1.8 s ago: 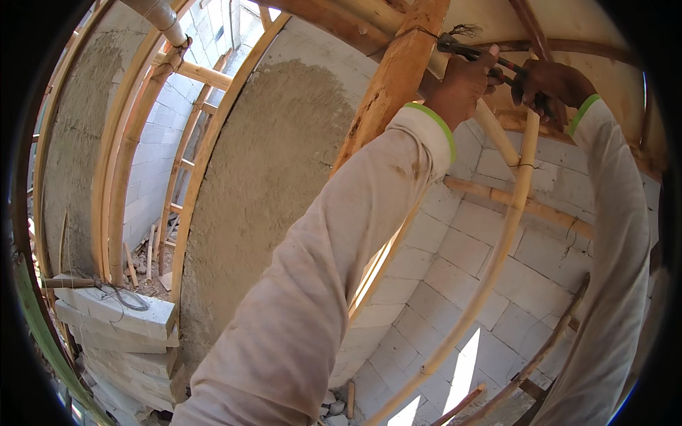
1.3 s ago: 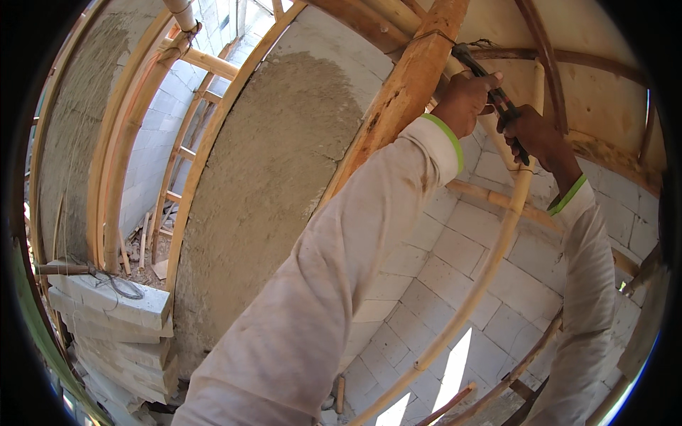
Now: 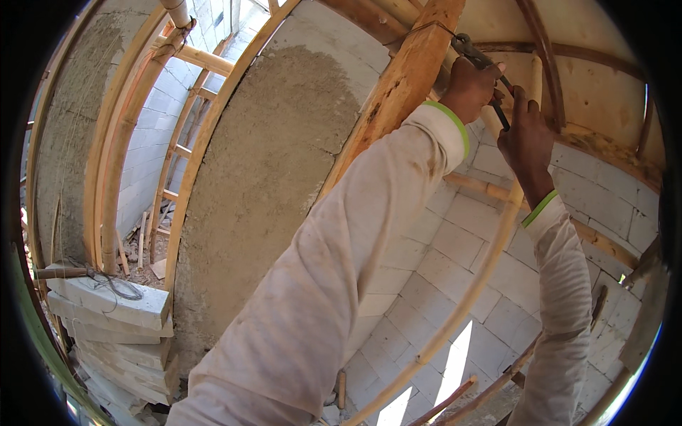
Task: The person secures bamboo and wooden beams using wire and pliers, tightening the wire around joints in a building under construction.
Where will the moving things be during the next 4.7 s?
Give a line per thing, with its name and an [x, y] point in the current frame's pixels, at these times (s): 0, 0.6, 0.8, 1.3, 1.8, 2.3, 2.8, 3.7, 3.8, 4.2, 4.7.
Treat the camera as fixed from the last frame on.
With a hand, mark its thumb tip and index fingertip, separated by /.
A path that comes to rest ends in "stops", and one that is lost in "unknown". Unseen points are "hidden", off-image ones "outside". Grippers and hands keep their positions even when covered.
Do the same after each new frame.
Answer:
black long-handled pliers: [486, 75] [492, 79] [502, 88] [428, 134] [145, 423] outside outside [186, 382] [191, 381] [185, 374] [158, 291]
left hand: [503, 67]/[496, 79] [482, 59]/[495, 67] [489, 75]/[499, 80] [444, 85]/[437, 80] [135, 406]/[130, 400] unknown
right hand: [513, 130]/[516, 90] [517, 113]/[517, 94] [530, 116]/[520, 107] [492, 72]/[489, 52] [459, 57]/[455, 58] [444, 35]/[442, 30] unknown

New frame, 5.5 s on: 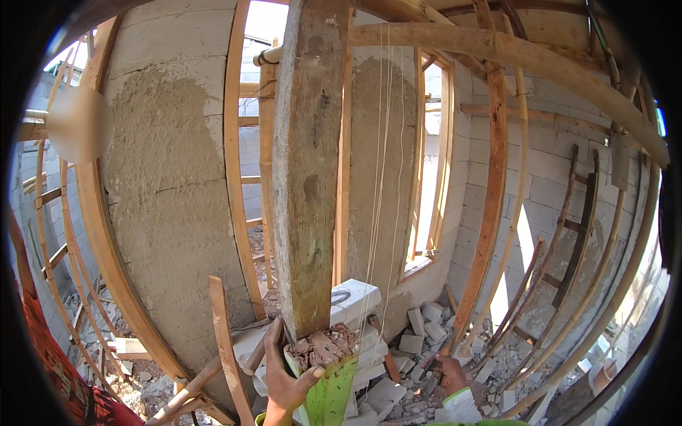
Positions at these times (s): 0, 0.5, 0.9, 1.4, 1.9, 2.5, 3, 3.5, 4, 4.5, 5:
black long-handled pliers: [435, 360] [435, 403] [481, 320] outside outside outside outside outside outside outside outside
left hand: [332, 374]/[279, 324] [314, 367]/[281, 317] [315, 361]/[284, 314] [322, 73]/[292, 36] outside outside outside outside outside outside outside
right hand: [438, 355]/[435, 355] [425, 416]/[422, 416] [479, 340]/[475, 326] outside outside outside outside outside outside outside unknown

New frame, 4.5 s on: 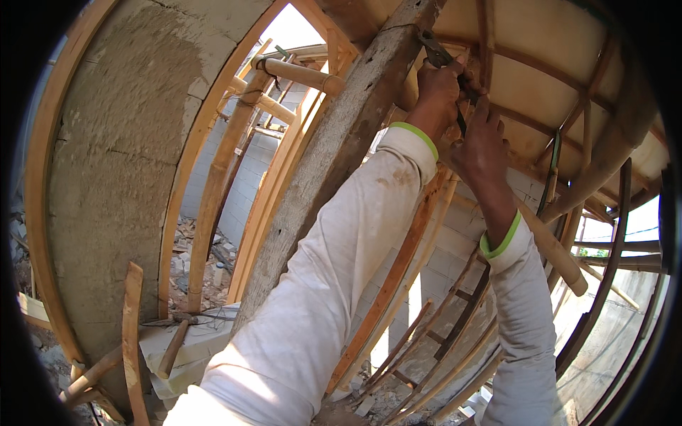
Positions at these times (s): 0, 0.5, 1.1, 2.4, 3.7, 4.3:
black long-handled pliers: [453, 77] [476, 54] [450, 81] [475, 52] [477, 68] [473, 60]
left hand: [465, 58]/[461, 62] [476, 36]/[478, 46] [457, 57]/[452, 64] [463, 40]/[450, 37] [463, 49]/[470, 60] [463, 55]/[476, 58]
right hand: [468, 123]/[479, 103] [521, 87]/[506, 86] [459, 122]/[454, 123] [509, 78]/[517, 49] [505, 103]/[505, 100] [501, 93]/[502, 56]

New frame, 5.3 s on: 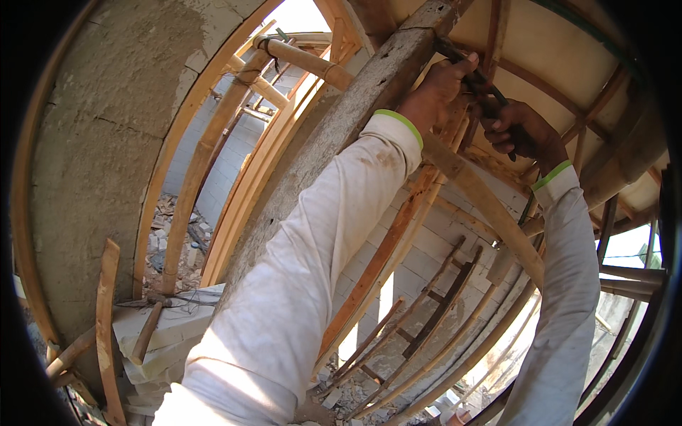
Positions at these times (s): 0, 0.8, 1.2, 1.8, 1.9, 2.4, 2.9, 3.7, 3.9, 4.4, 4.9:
black long-handled pliers: [480, 85] [477, 95] [484, 81] [481, 86] [485, 84] [470, 95] [486, 80] [487, 76] [469, 85] [485, 85] [477, 86]
left hand: [475, 55]/[479, 71] [479, 60]/[476, 69] [475, 55]/[477, 62] [477, 59]/[482, 66] [478, 61]/[480, 69] [473, 69]/[477, 82] [485, 54]/[485, 63] [487, 70]/[483, 71] [473, 71]/[471, 74] [489, 80]/[483, 76] [483, 71]/[477, 79]
right hand: [501, 122]/[481, 113] [485, 123]/[476, 113] [508, 123]/[510, 90] [500, 134]/[489, 109] [515, 126]/[492, 107] [477, 133]/[472, 127] [501, 106]/[491, 104] [526, 115]/[520, 84] [484, 135]/[492, 113] [514, 134]/[500, 112] [503, 131]/[507, 113]

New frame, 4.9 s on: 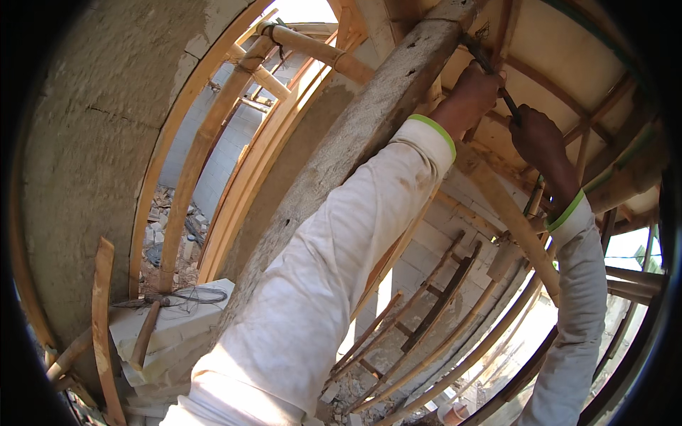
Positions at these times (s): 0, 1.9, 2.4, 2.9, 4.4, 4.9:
black long-handled pliers: [497, 83] [331, 384] [346, 378] [331, 411] [273, 368] [197, 284]
right hand: [521, 131]/[524, 112] [333, 410]/[321, 388] [342, 389]/[337, 383] [331, 415]/[325, 409] [217, 283]/[220, 286] [221, 285]/[221, 289]

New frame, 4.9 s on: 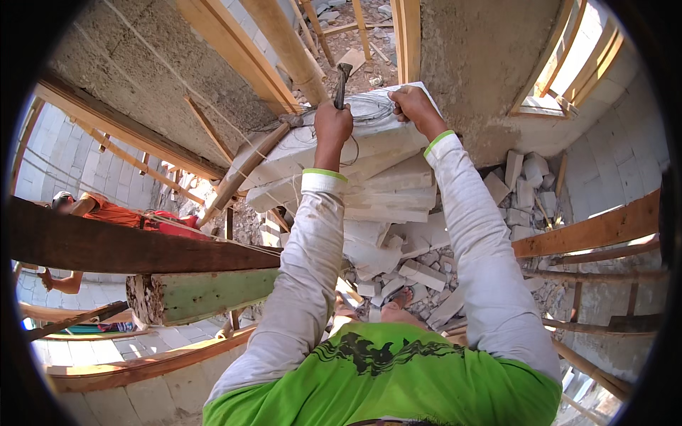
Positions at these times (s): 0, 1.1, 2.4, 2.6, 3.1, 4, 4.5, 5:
black long-handled pliers: [340, 96] [336, 99] [341, 103] [330, 101] [358, 112] [356, 108] [353, 106] [370, 202]
coiled bundle of tie wire: [368, 109] [373, 118] [371, 126] [362, 127] [376, 124] [378, 134] [370, 135] [397, 161]
single strand of tie wire: hidden [404, 129] [437, 188] [444, 181] [414, 212] [518, 298] [544, 393] [491, 290]
left hand: [349, 106]/[342, 111] [347, 98]/[334, 102] [345, 102]/[342, 102] [340, 98]/[332, 97] [376, 109]/[356, 117] [365, 109]/[352, 110] [365, 111]/[349, 111] [393, 202]/[386, 200]
right hand: [390, 94]/[393, 101] [414, 117]/[412, 125] [462, 196]/[446, 196] [468, 186]/[453, 185] [423, 212]/[410, 214] [538, 306]/[532, 307] [554, 408]/[553, 402] [509, 291]/[502, 284]

